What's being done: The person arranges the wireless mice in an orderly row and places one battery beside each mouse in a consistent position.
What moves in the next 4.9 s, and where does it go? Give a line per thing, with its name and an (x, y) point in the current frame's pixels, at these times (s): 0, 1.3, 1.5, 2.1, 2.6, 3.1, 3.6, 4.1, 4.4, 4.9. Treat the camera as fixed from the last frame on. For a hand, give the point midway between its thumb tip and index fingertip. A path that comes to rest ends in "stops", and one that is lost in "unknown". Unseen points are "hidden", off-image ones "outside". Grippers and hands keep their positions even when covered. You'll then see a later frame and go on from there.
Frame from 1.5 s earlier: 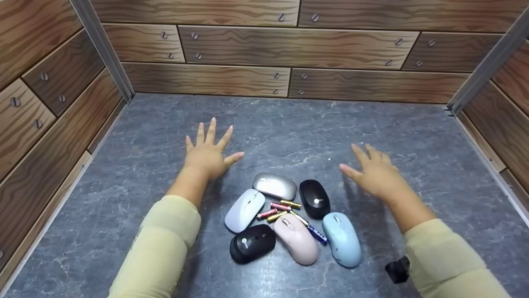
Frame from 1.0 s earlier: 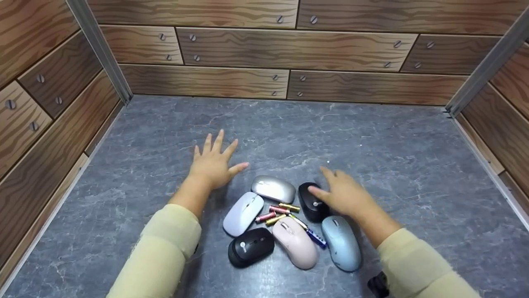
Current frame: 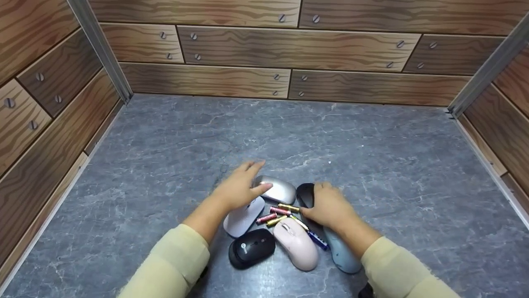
small black wireless mouse: (310, 200) (330, 146) (336, 138) (345, 142) (343, 144) (342, 144) (345, 147) stops
left hand: (276, 176) (301, 149) (302, 145) stops
right hand: (315, 200) (335, 147) (341, 140) (350, 141) (348, 144) (347, 145) (342, 136) (324, 135) (313, 144) (297, 168)

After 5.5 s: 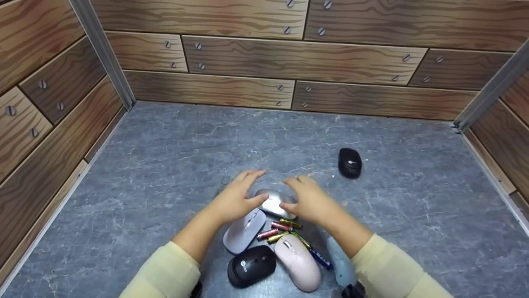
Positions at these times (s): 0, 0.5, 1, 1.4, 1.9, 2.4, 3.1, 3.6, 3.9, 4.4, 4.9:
silver wireless mouse: (276, 204) (273, 203) (274, 199) (279, 194) (294, 170) (302, 158) stops
left hand: (275, 185) (274, 190) (275, 191) (276, 188) (279, 175) (284, 164) (286, 158) unknown
right hand: (289, 196) (281, 207) (284, 204) (291, 200) (303, 180) (308, 164) (307, 164) (303, 160) (303, 158) (309, 153) (317, 149)

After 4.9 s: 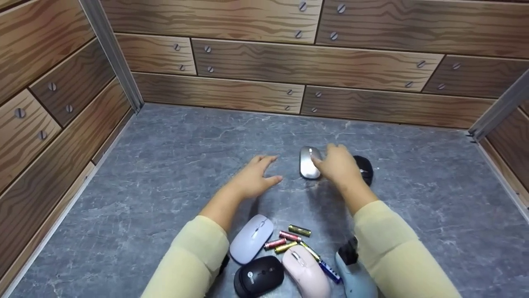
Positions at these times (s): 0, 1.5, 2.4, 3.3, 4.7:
pale lavender-white wireless mouse: (251, 238) (251, 238) (254, 236) (257, 211) (262, 160)
left hand: (288, 169) (282, 218) (266, 240) (266, 214) (270, 164)
right hand: (327, 156) (318, 199) (319, 202) (308, 185) (296, 157)

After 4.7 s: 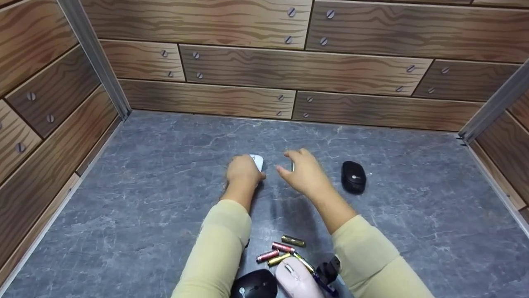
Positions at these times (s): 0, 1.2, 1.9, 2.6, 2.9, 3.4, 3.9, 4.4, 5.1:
black wireless mouse with white logo: (254, 287) (254, 287) (254, 287) (254, 287) (254, 287) (254, 287) (255, 290) (257, 291) (256, 230)
left hand: (262, 172) (261, 166) (263, 163) (279, 204) (282, 228) (273, 277) (265, 294) (265, 294) (264, 238)
right hand: (288, 165) (290, 168) (298, 177) (309, 206) (308, 218) (310, 219) (308, 221) (309, 220) (308, 203)

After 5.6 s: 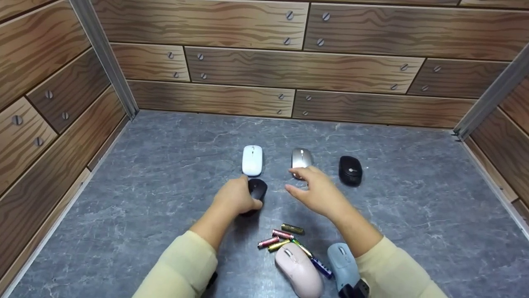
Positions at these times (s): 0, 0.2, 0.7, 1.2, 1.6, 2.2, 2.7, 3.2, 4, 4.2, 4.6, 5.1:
black wireless mouse with white logo: (253, 195) (250, 193) (251, 198) (252, 201) (252, 202) stops
pink wireless mouse: (298, 271) (298, 271) (298, 271) (298, 271) (298, 271) (298, 271) (298, 271) (295, 272) (290, 278) (290, 278) (290, 257) (298, 217)
left hand: (262, 196) (259, 193) (261, 198) (261, 198) (259, 192) (267, 182) (285, 196) (285, 202) (284, 206) (284, 206) (282, 201) (284, 187)
right hand: (294, 182) (293, 182) (295, 183) (294, 185) (297, 184) (300, 193) (297, 239) (294, 266) (291, 278) (292, 274) (294, 254) (301, 212)

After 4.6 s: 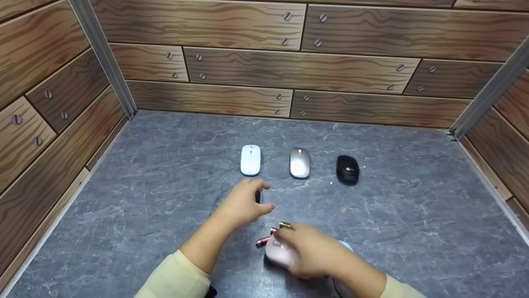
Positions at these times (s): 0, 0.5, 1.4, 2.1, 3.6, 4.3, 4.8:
pink wireless mouse: (288, 255) (296, 215) (304, 206) stops
light blue wireless mouse: (345, 261) (345, 261) (345, 261) (345, 261) (345, 261) (350, 271) (347, 260)
left hand: (280, 200) (282, 186) (287, 186) (289, 189) (301, 203) (307, 225) (306, 226)
right hand: (292, 252) (298, 211) (307, 205) (305, 201) (332, 208) (342, 260) (341, 253)

